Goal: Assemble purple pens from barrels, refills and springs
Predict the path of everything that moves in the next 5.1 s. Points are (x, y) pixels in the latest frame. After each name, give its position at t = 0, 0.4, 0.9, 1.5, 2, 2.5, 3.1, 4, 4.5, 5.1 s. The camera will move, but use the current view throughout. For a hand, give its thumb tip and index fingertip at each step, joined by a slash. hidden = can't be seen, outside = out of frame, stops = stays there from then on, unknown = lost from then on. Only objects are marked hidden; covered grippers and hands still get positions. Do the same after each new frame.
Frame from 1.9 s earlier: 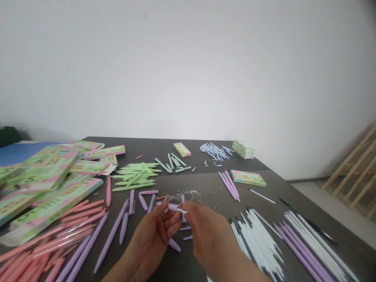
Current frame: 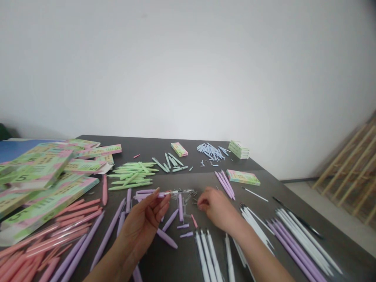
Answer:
purple pen upper barrel with clip: (149, 196) (148, 197) (150, 199) (151, 200) (152, 199) (150, 199) (156, 200) (143, 192) (142, 193) (146, 196)
white pen refill: (167, 193) (167, 193) (170, 194) (171, 196) (171, 194) (171, 195) (176, 198) (159, 187) (159, 187) (164, 191)
purple tapered pen lower barrel: (167, 238) (167, 238) (167, 238) (167, 238) (167, 238) (167, 238) (167, 238) (167, 238) (164, 237) (196, 189)
small metal spring: hidden hidden (212, 204) (196, 190) (189, 190) (187, 191) (183, 198) (165, 185) (165, 185) (170, 190)
left hand: (159, 195)/(159, 193) (158, 194)/(158, 193) (160, 197)/(160, 195) (160, 198)/(161, 197) (159, 198)/(160, 194) (160, 198)/(160, 196) (166, 199)/(167, 198) (151, 191)/(151, 189) (151, 191)/(151, 189) (156, 193)/(155, 192)
right hand: (203, 206)/(198, 209) (201, 203)/(196, 205) (213, 204)/(211, 201) (200, 188)/(195, 183) (193, 191)/(193, 188) (191, 193)/(191, 190) (186, 199)/(185, 198) (191, 208)/(184, 208) (163, 249)/(167, 234) (199, 193)/(194, 189)

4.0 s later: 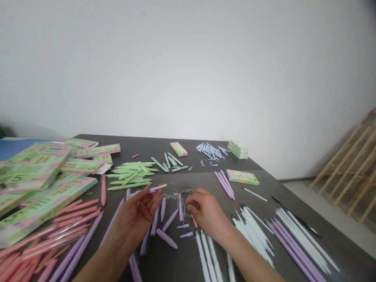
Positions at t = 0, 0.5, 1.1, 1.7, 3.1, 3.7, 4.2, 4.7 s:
purple pen upper barrel with clip: (143, 193) (142, 193) (145, 196) (148, 199) (151, 196) (150, 194) (153, 192) (153, 190)
white pen refill: (159, 187) (159, 187) (163, 191) (167, 194) hidden hidden hidden hidden
purple tapered pen lower barrel: (167, 239) (165, 237) (198, 190) (196, 191) (177, 199) (175, 204) (173, 213) (170, 218)
small metal spring: (165, 185) (165, 185) (170, 190) (174, 193) hidden hidden hidden hidden
left hand: (151, 191)/(151, 189) (151, 191)/(150, 189) (155, 194)/(155, 192) (158, 196)/(158, 194) (166, 197)/(164, 196) (168, 196)/(165, 197) (169, 195)/(164, 200) (166, 190)/(164, 199)
right hand: (191, 208)/(184, 208) (163, 250)/(167, 234) (199, 193)/(194, 189) (196, 194)/(191, 191) (186, 196)/(185, 207) (183, 199)/(182, 215) (177, 206)/(175, 224) (173, 211)/(174, 231)

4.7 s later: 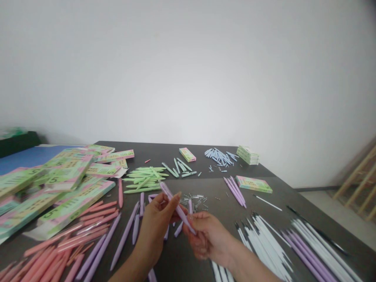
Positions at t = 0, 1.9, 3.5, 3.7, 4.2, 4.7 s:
purple pen upper barrel with clip: (168, 193) (163, 204) (226, 183) stops
purple tapered pen lower barrel: (186, 220) (170, 236) (233, 196) (234, 193) (236, 195) (237, 198)
purple pen upper barrel with clip: (152, 276) (152, 276) (152, 276) (152, 276) (152, 276) (161, 249)
right hand: (187, 214)/(188, 234) (166, 253)/(169, 261) (234, 191)/(235, 187) (231, 193)/(232, 189) (218, 204)/(213, 206) (205, 216)/(200, 217)

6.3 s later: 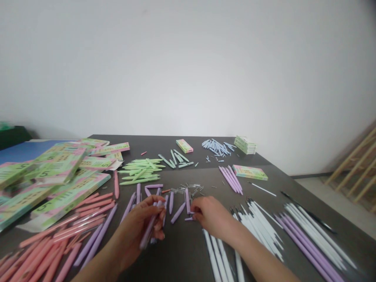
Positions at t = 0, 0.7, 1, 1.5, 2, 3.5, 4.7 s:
purple pen upper barrel with clip: (149, 230) (152, 238) (181, 249) (185, 247) (173, 248) stops
small purple click plunger: (192, 213) (194, 200) (204, 195) (206, 193) (192, 200) (170, 203) (176, 209)
small metal spring: hidden hidden hidden hidden hidden (189, 193) (182, 206)
left hand: (165, 207)/(165, 201) (177, 216)/(173, 232) (187, 251)/(190, 257) (189, 254)/(193, 251) (183, 220)/(183, 211) (175, 210)/(173, 206) (174, 218)/(176, 216)
right hand: (196, 216)/(194, 215) (196, 201)/(195, 209) (207, 194)/(204, 198) (204, 197)/(203, 202) (193, 202)/(193, 213) (194, 198)/(188, 197) (187, 205)/(180, 208)

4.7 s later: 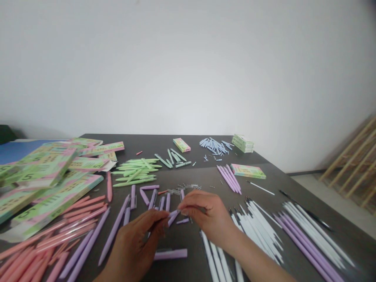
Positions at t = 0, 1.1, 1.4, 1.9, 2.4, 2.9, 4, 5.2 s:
small purple click plunger: (172, 214) (165, 214) (165, 213) (166, 213) (169, 219) (169, 220) (163, 206) (169, 217)
small metal spring: (178, 211) (172, 216) (174, 213) (174, 212) (173, 219) (174, 220) (202, 197) hidden
left hand: (170, 223)/(172, 221) (159, 211)/(160, 223) (158, 210)/(159, 223) (159, 210)/(158, 225) (165, 218)/(166, 229) (167, 220)/(168, 228) (165, 206)/(162, 210) (173, 214)/(169, 222)
right hand: (183, 208)/(176, 212) (178, 218)/(171, 219) (180, 216)/(175, 216) (181, 216)/(175, 217) (177, 219)/(172, 222) (175, 218)/(172, 224) (206, 197)/(207, 199) (199, 209)/(196, 212)

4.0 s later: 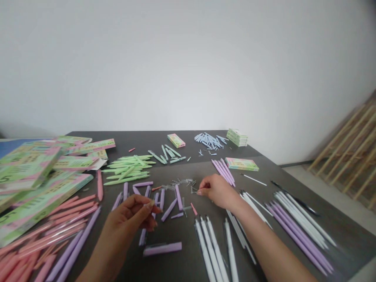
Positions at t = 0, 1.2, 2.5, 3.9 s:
small purple click plunger: (154, 203) (162, 213) (167, 232) (165, 236)
left hand: (157, 202)/(154, 207) (165, 210)/(162, 218) (159, 231)/(164, 237) (140, 213)/(138, 222)
right hand: (200, 191)/(201, 193) (193, 203)/(190, 207) (176, 229)/(174, 228) (206, 195)/(205, 198)

